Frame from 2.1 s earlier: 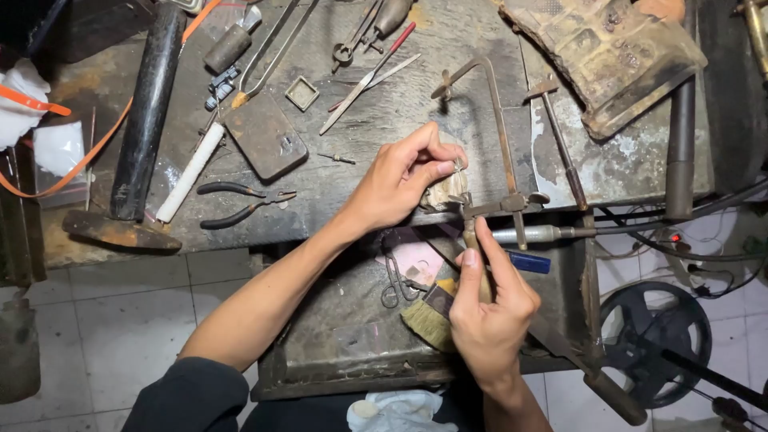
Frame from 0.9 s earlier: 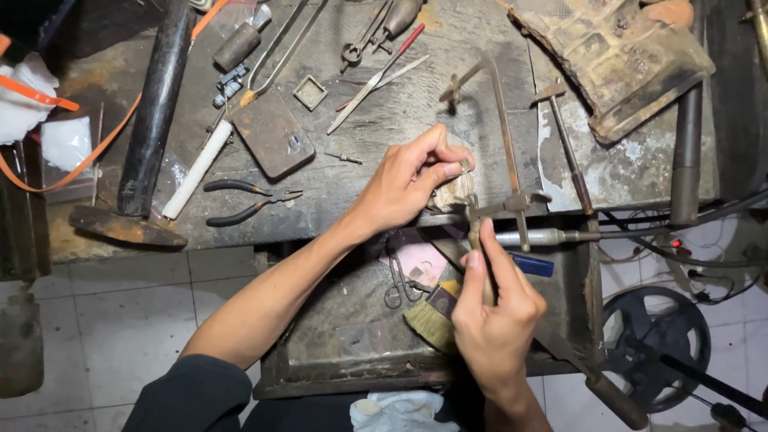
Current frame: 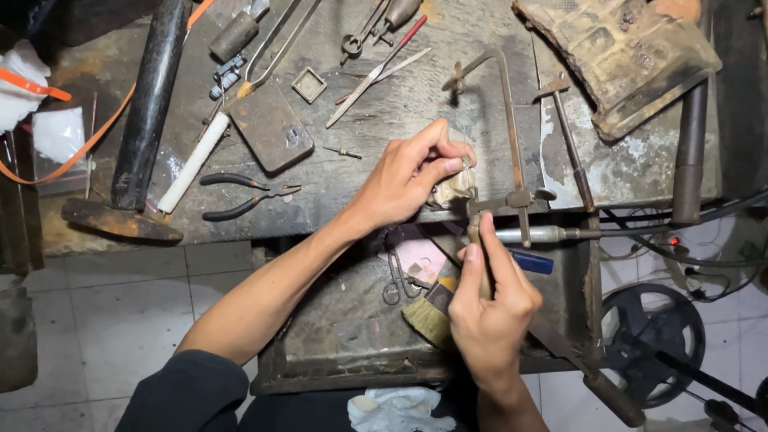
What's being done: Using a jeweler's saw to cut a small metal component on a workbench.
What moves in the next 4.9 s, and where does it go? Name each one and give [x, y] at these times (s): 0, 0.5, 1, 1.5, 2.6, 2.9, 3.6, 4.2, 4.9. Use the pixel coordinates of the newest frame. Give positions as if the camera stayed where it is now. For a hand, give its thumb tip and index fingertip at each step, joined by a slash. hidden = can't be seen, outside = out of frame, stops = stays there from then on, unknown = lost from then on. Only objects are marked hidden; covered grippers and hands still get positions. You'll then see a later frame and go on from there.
jeweler's saw with wooden handle: [516, 167] [521, 199] [517, 169] [521, 199] [519, 171] [518, 173] [514, 187] stops
right hand: [474, 250]/[488, 218] [480, 283]/[496, 250] [474, 251]/[488, 220] [479, 281]/[494, 250] [476, 254]/[492, 222] [475, 255]/[491, 225] [474, 268]/[489, 240] stops

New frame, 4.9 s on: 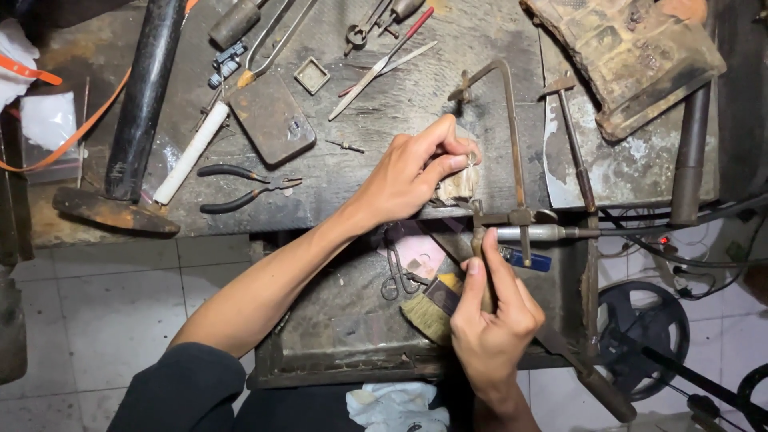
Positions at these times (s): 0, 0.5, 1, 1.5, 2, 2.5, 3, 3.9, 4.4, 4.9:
jeweler's saw with wooden handle: [518, 184] [524, 173] [517, 166] [521, 162] [522, 157] [454, 177] [438, 175] [453, 178] [458, 183] [459, 180]
left hand: [462, 158]/[448, 158] [464, 151]/[470, 154] [463, 155]/[482, 154] [464, 164]/[477, 151] [460, 158]/[475, 145] [466, 165]/[471, 150] [462, 166]/[477, 145] stops
right hand: [477, 262]/[493, 235] [484, 259]/[501, 228] [482, 255]/[500, 221] [484, 249]/[499, 217] [485, 245]/[499, 212] [483, 250]/[494, 218] [480, 249]/[490, 215] [479, 255]/[492, 222] [481, 266]/[490, 235] [480, 262]/[490, 235]

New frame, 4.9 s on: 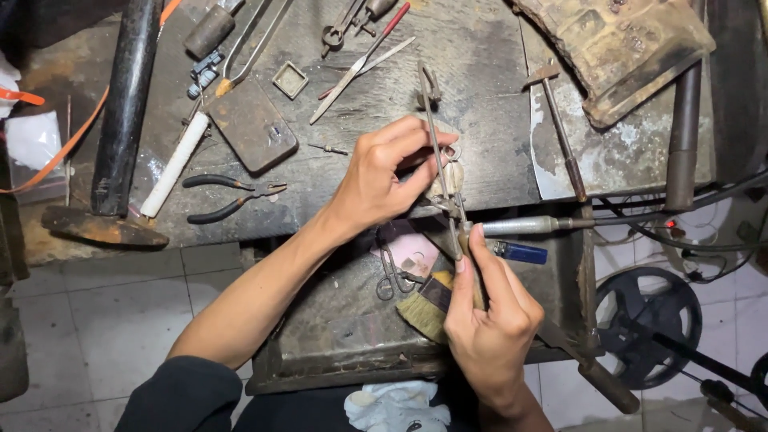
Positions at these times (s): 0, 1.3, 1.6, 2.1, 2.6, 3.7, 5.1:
jeweler's saw with wooden handle: [442, 178] [447, 199] [445, 205] [440, 187] [442, 193] [440, 193] [447, 215]
right hand: [467, 260]/[475, 231] [474, 279]/[480, 252] [473, 286]/[483, 258] [468, 268]/[477, 237] [472, 273]/[480, 243] [470, 273]/[476, 248] [476, 291]/[485, 265]

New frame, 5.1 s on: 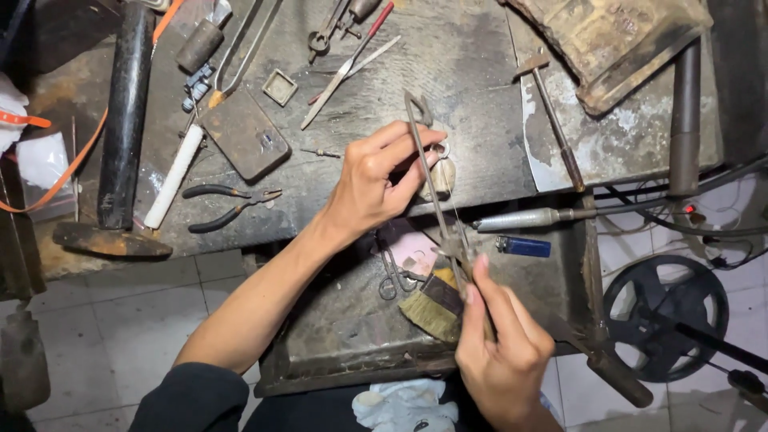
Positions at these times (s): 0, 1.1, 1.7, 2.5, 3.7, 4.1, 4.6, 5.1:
jeweler's saw with wooden handle: [439, 212] [432, 191] [433, 191] [434, 203] [434, 201] [430, 185] [433, 193] [431, 185]
right hand: [471, 287]/[478, 261] [464, 267]/[470, 241] [464, 266]/[471, 240] [467, 273]/[474, 246] [467, 272]/[473, 244] [463, 258]/[470, 230] [466, 267]/[471, 241] [465, 259]/[470, 233]

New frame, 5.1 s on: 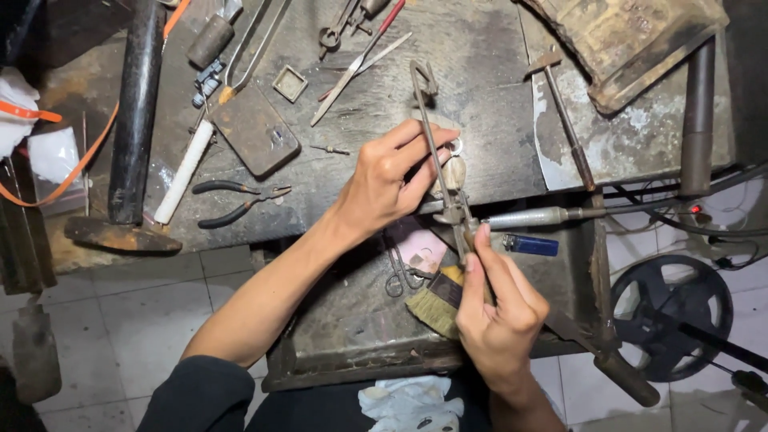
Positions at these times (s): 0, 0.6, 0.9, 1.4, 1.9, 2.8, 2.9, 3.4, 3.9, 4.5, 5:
jeweler's saw with wooden handle: [442, 184] [520, 146] [518, 142] [515, 143] [512, 147] [519, 152] [519, 151] [524, 159] [521, 154] [524, 162] [517, 158]
left hand: [441, 152]/[455, 135] [441, 146]/[464, 128] [443, 145]/[461, 134] [442, 152]/[454, 133] [438, 146]/[459, 144] [447, 150]/[457, 144] [447, 151]/[457, 145] [449, 149]/[458, 143] [450, 147]/[459, 145] [449, 149]/[440, 144] [446, 150]/[434, 149]
right hand: [475, 258]/[480, 232] [491, 237]/[496, 189] [488, 232]/[494, 186] [482, 234]/[493, 185] [470, 244]/[493, 189] [485, 244]/[495, 213] [486, 244]/[496, 212] [489, 251]/[499, 220] [489, 246]/[497, 215] [491, 254]/[499, 223] [484, 250]/[493, 219]

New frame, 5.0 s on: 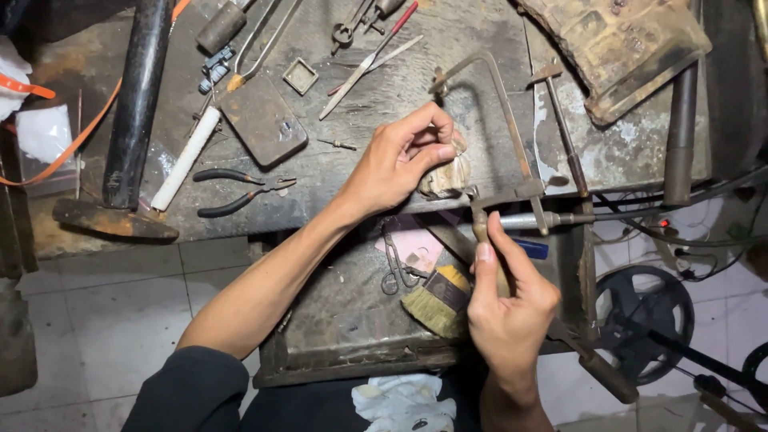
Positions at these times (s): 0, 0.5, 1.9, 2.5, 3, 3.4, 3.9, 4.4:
jeweler's saw with wooden handle: [522, 161] [521, 157] [522, 178] [521, 181] [517, 175] stops
right hand: [486, 248]/[496, 219] [482, 243]/[490, 214] [479, 262]/[492, 234] [479, 266]/[490, 236] [473, 260]/[486, 231] [479, 267]/[489, 236] [473, 262]/[488, 233] [476, 257]/[487, 230]

